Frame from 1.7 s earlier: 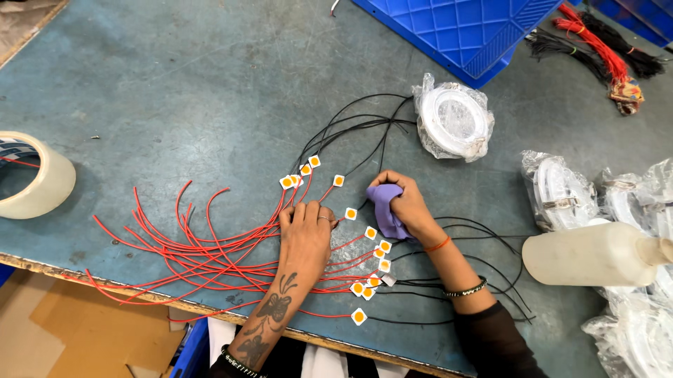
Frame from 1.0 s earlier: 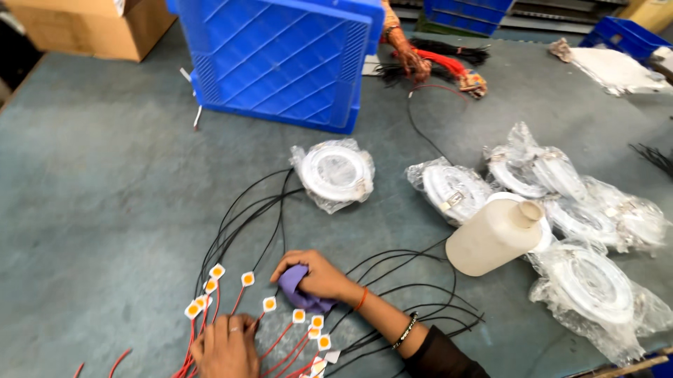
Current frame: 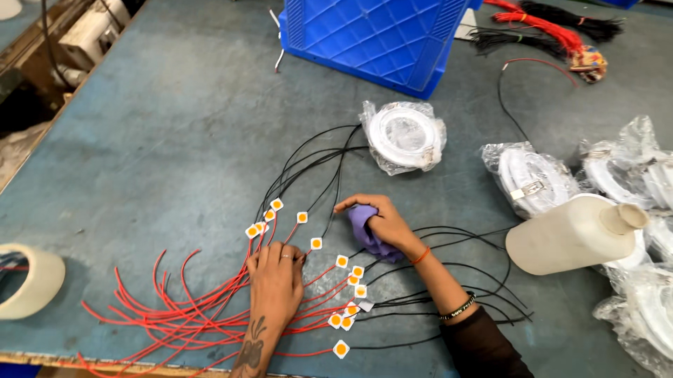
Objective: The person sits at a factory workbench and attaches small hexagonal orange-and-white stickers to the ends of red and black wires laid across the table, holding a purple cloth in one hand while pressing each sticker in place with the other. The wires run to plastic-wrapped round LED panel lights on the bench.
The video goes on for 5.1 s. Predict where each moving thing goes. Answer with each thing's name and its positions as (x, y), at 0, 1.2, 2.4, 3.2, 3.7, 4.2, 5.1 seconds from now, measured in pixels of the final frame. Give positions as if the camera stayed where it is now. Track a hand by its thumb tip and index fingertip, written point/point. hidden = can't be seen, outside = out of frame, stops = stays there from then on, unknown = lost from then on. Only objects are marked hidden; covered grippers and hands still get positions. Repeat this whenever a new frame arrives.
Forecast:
orange-and-white LED chip with red and black wires: (316, 244) (319, 244) (327, 252) stops
orange-and-white LED chip with red and black wires: (302, 217) (302, 217) (302, 217) (320, 230) (324, 233) stops
left hand: (299, 263)/(298, 257) (306, 259)/(304, 255) (301, 250)/(297, 246) (307, 240)/(312, 232) (322, 247)/(325, 236) (332, 256)/(338, 239) (325, 252)/(335, 235)
right hand: (367, 219)/(341, 208) (363, 237)/(346, 231) (369, 232)/(347, 226) (365, 222)/(348, 215) (355, 224)/(341, 220) (355, 226)/(357, 224) (356, 216)/(344, 215)

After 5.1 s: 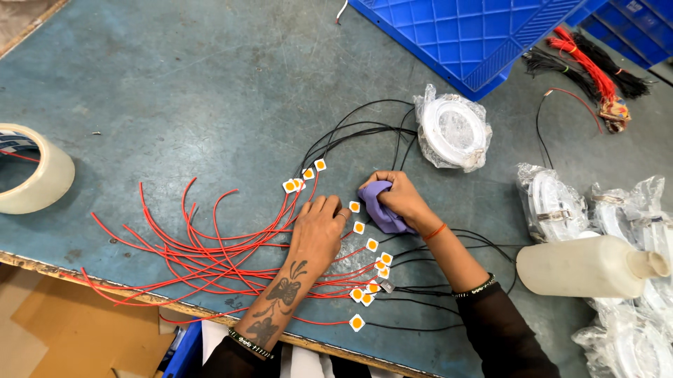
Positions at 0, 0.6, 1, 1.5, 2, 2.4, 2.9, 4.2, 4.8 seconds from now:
purple cloth: (381, 207) (615, 255) (645, 303) (650, 308) outside outside outside outside (652, 350)
translucent white plastic bottle: (587, 268) (587, 268) (573, 268) (571, 270) (596, 321) (591, 340) (587, 338) (574, 329) (576, 307)
orange-and-white LED chip with red and black wires: (354, 207) (348, 207) (346, 207) (342, 208) (342, 209) (341, 209) (338, 209) (314, 210) (320, 210)
left hand: (334, 224)/(349, 210) (325, 227)/(340, 212) (323, 225)/(336, 212) (318, 226)/(332, 212) (321, 227)/(332, 214) (321, 225)/(331, 212) (317, 227)/(326, 214) (291, 229)/(301, 216) (297, 231)/(308, 215)
right hand: (372, 196)/(360, 192) (610, 260)/(617, 231) (645, 280)/(639, 260) (625, 265)/(609, 249) outside/(656, 362) outside outside outside (652, 320)/(639, 297)

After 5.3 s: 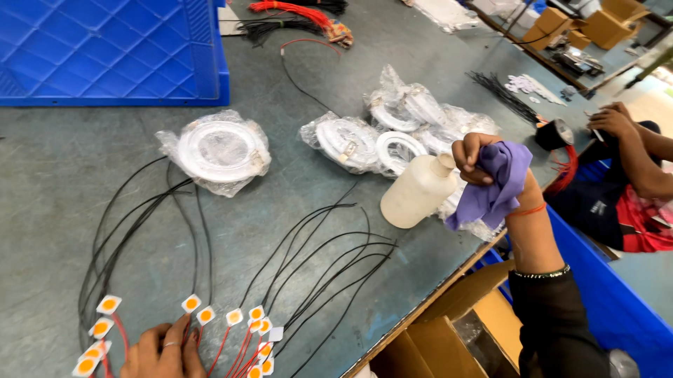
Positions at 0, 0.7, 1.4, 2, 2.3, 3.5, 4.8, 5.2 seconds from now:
purple cloth: (493, 186) (237, 260) (254, 257) (254, 256) (255, 260) (256, 254) (252, 256) (247, 258)
orange-and-white LED chip with red and black wires: (190, 303) (205, 285) (215, 283) (216, 283) (216, 285) (217, 280) (214, 283) (211, 284)
left hand: (193, 333)/(187, 313) (205, 308)/(200, 300) (216, 317)/(212, 293) (219, 315)/(218, 290) (219, 316)/(217, 291) (220, 312)/(217, 287) (214, 317)/(213, 291) (208, 320)/(210, 291)
right hand: (486, 156)/(470, 161) (225, 257)/(198, 268) (231, 261)/(225, 263) (237, 261)/(227, 265) (239, 258)/(227, 263) (239, 254)/(231, 258) (235, 257)/(229, 259) (232, 260)/(227, 261)

